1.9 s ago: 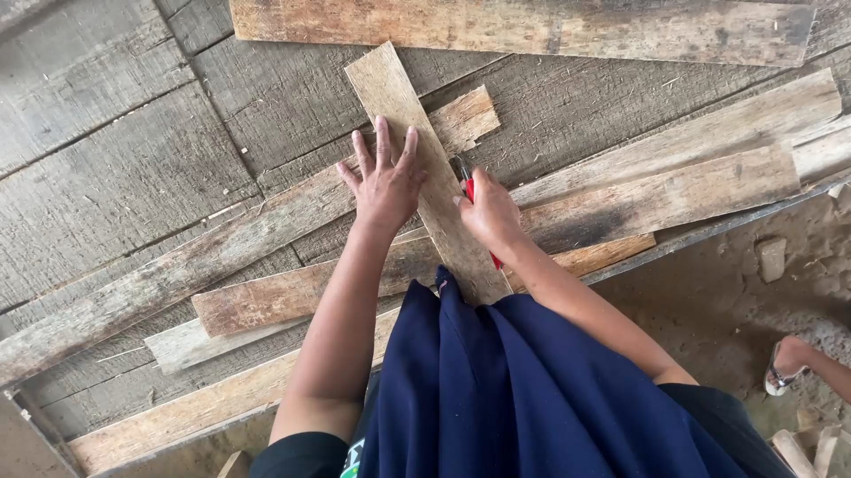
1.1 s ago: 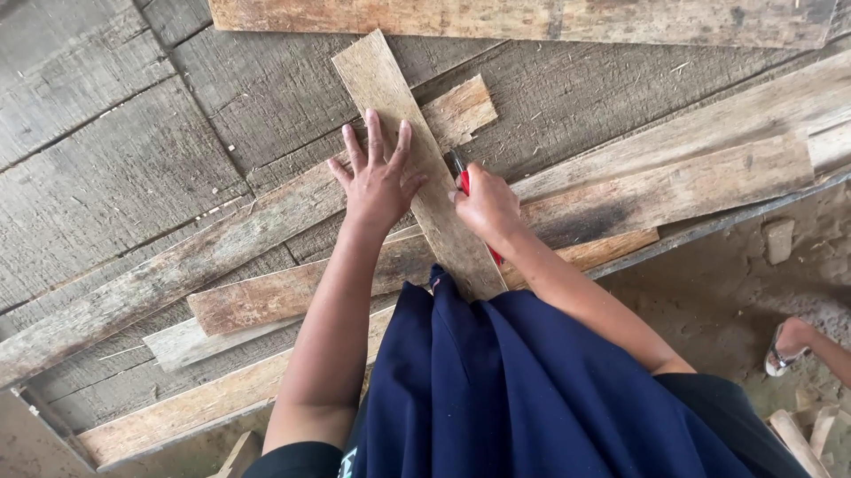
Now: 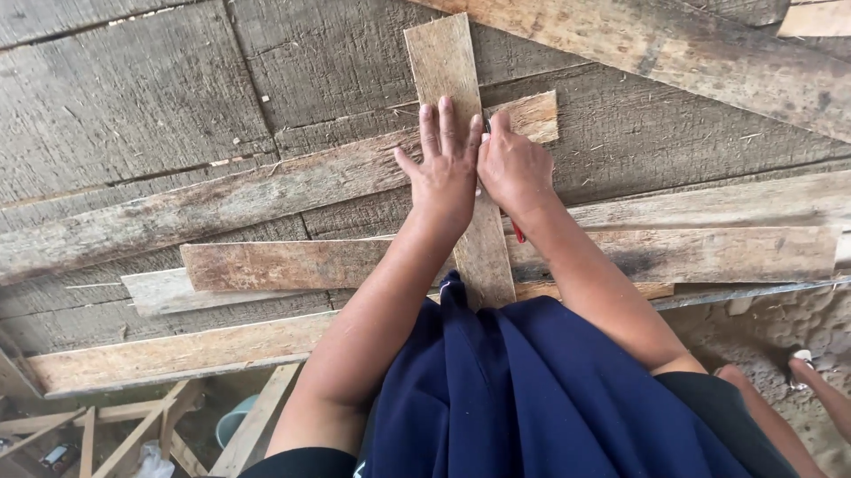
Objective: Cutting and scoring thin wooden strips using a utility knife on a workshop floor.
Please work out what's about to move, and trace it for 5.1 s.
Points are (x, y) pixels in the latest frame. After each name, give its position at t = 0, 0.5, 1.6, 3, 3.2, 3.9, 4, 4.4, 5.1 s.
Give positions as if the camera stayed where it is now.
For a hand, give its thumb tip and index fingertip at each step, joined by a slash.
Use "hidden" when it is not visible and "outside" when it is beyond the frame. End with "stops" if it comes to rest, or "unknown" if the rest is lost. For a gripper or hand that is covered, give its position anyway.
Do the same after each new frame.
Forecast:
red utility knife: (503, 179) (504, 205) (495, 179) (492, 177) (492, 183) (498, 216) (505, 223) (615, 152) (618, 164)
right hand: (488, 141)/(498, 134) (499, 164)/(503, 163) (488, 135)/(499, 128) (486, 131)/(497, 125) (488, 127)/(497, 126) (500, 173)/(502, 166) (498, 178)/(502, 182) (597, 133)/(612, 124) (547, 102)/(563, 106)

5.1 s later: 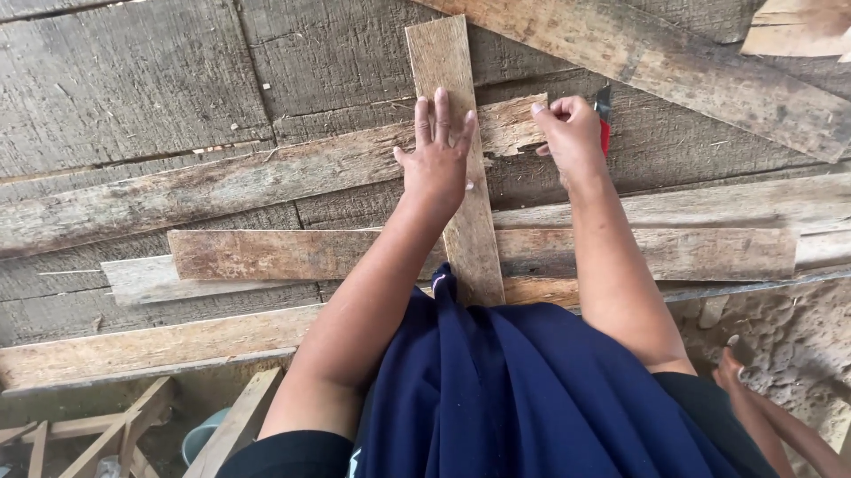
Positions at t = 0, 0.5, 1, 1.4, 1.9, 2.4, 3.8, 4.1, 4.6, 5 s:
red utility knife: (604, 139) (604, 139) (604, 139) (620, 177) (525, 164) (508, 158) (505, 219) (544, 201) (581, 193) (581, 193)
short pale wooden slat: (457, 162) (457, 162) (457, 162) (457, 162) (457, 162) (457, 162) (457, 162) (457, 162) (501, 142) (632, 121)
long weathered wooden strip: (253, 181) (253, 181) (253, 181) (253, 181) (253, 181) (253, 181) (253, 181) (253, 181) (257, 191) (264, 194)
split tan wood offcut: (513, 125) (509, 125) (637, 133) (659, 129) stops
left hand: (446, 177)/(470, 117) (468, 186)/(470, 110) (468, 184)/(476, 118) (469, 183)/(468, 115) (466, 182)/(464, 116) (464, 181)/(463, 114) (463, 180)/(465, 107) (466, 184)/(467, 110) (425, 170)/(435, 121) (411, 184)/(398, 133)
right hand: (537, 109)/(551, 114) (517, 120)/(530, 113) (629, 156)/(644, 147) (608, 172)/(608, 152) (497, 173)/(508, 130) (486, 179)/(499, 132) (492, 242)/(505, 196) (542, 213)/(546, 175) (528, 195)/(532, 188) (649, 155)/(677, 133)

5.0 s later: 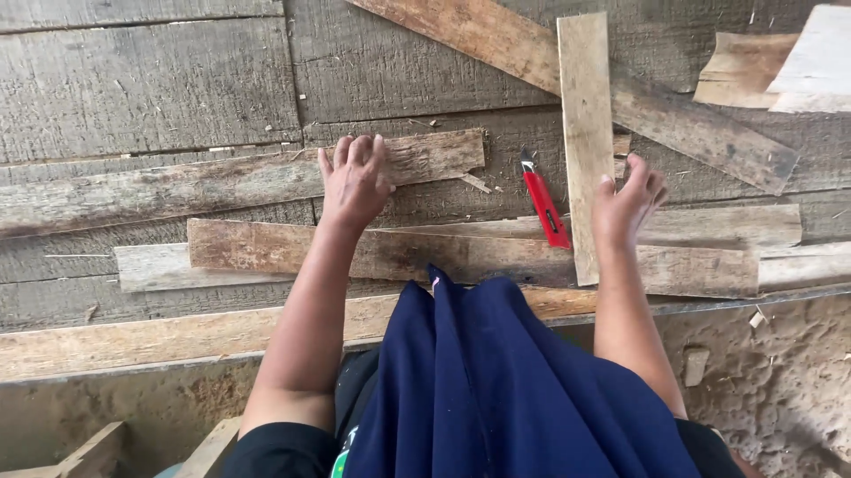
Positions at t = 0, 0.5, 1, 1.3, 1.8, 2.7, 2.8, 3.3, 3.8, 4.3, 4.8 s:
red utility knife: (544, 204) (572, 173) (628, 168) (493, 142) (410, 139) (412, 142) (414, 144) (457, 92) (419, 64) (417, 72) (421, 106)
short pale wooden slat: (589, 149) (600, 135) (622, 135) (480, 98) (399, 93) (390, 89) (394, 92) (397, 96) (389, 91) stops
long weathered wooden strip: (246, 181) (226, 150) (184, 127) (168, 117) (183, 114) stops
left hand: (388, 188)/(379, 139) (386, 148)/(384, 100) (371, 106)/(367, 64) (380, 89)/(365, 32) (385, 86)/(372, 40) unknown
right hand: (604, 179)/(627, 159) (560, 182)/(572, 159) (589, 174)/(638, 148) (464, 149)/(502, 99) (386, 146)/(418, 91) (380, 148)/(416, 95) (383, 152)/(418, 95) (443, 88)/(453, 84) (415, 72)/(434, 60) (417, 72)/(433, 53) (419, 114)/(436, 98)

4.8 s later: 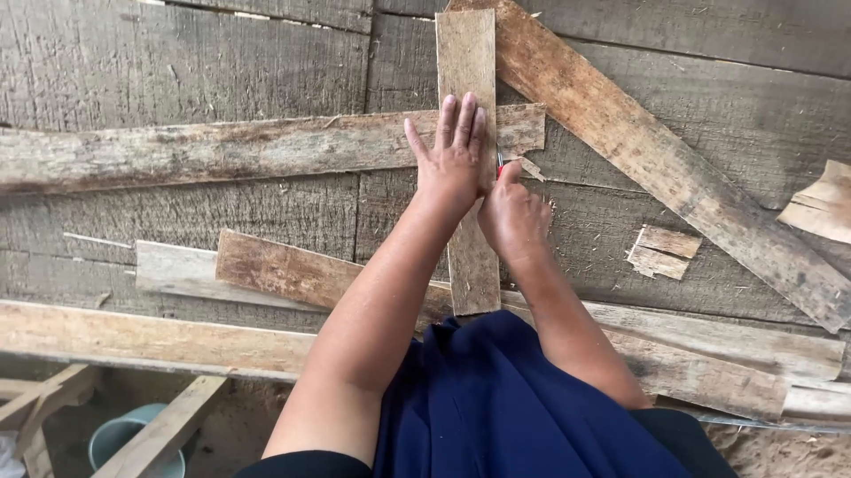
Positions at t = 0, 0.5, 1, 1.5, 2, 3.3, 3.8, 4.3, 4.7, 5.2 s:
red utility knife: (505, 193) (503, 216) (514, 157) (509, 179) (508, 205) (510, 194) (510, 214) (504, 170) (508, 188) (507, 210)
left hand: (476, 180)/(477, 112) (475, 191)/(473, 117) (478, 183)/(477, 109) (460, 176)/(479, 113) (466, 182)/(477, 112) (470, 161)/(480, 109) (467, 180)/(478, 113) (465, 164)/(475, 116) (454, 167)/(476, 114) (473, 176)/(475, 112)
right hand: (492, 190)/(510, 178) (494, 215)/(509, 198) (503, 147)/(522, 138) (497, 151)/(512, 142) (498, 200)/(511, 187) (499, 169)/(520, 151) (502, 207)/(517, 194) (495, 145)/(510, 136) (493, 160)/(520, 139) (495, 204)/(511, 193)

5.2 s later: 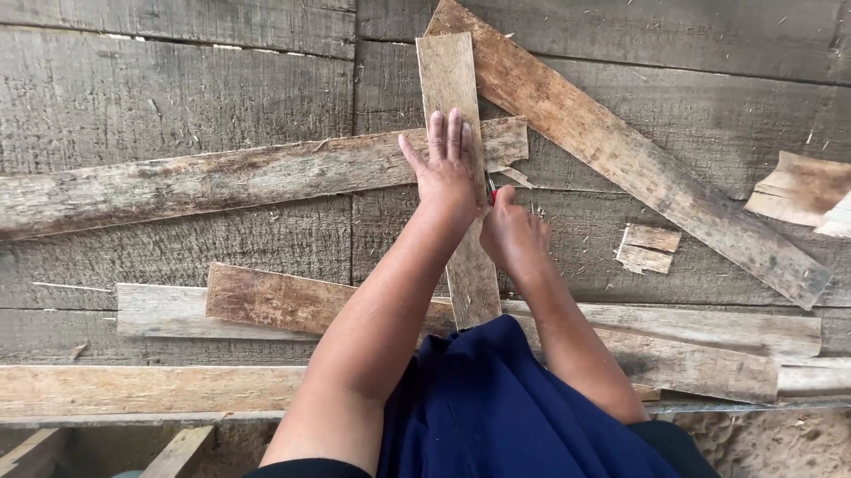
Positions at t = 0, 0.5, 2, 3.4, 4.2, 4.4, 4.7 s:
red utility knife: (503, 219) (498, 167) (525, 242) (525, 242) (540, 229) (537, 182) (506, 162)
left hand: (466, 189)/(463, 128) (458, 180)/(463, 129) (480, 198)/(472, 127) (479, 196)/(473, 126) (484, 197)/(473, 125) (484, 198)/(475, 124) (476, 188)/(473, 128)
right hand: (490, 214)/(504, 203) (486, 157)/(502, 144) (523, 182)/(535, 177) (514, 124)/(525, 137) (524, 237)/(541, 232) (524, 175)/(532, 179) (491, 159)/(507, 148)

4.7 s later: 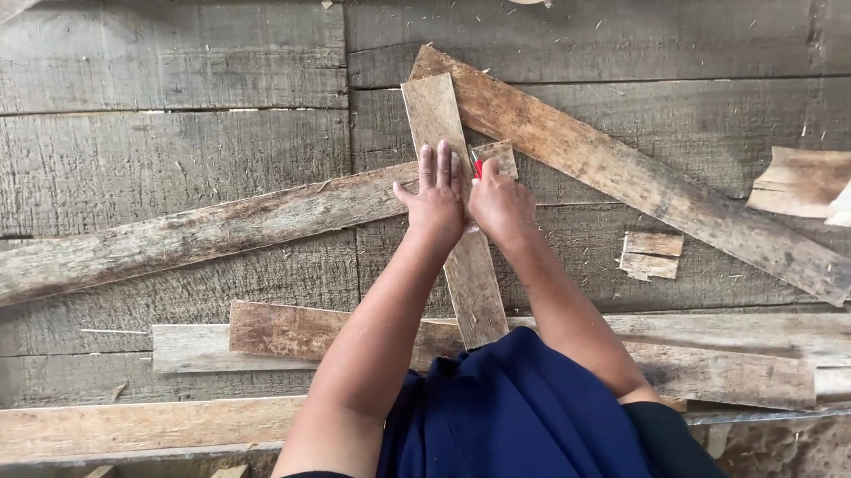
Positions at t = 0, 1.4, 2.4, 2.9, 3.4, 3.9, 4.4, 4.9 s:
red utility knife: (483, 185) (488, 228) (482, 201) (489, 240) (497, 215) (484, 196) (489, 233) (509, 285)
left hand: (464, 212)/(454, 157) (464, 218)/(451, 153) (441, 211)/(446, 157) (460, 217)/(447, 154) (447, 206)/(448, 155) (442, 197)/(447, 153) (460, 218)/(446, 153) (467, 213)/(454, 150)
right hand: (473, 183)/(489, 172) (483, 225)/(496, 208) (462, 180)/(479, 173) (477, 223)/(494, 213) (487, 200)/(506, 187) (464, 177)/(483, 169) (483, 235)/(496, 219) (495, 172)/(524, 164)

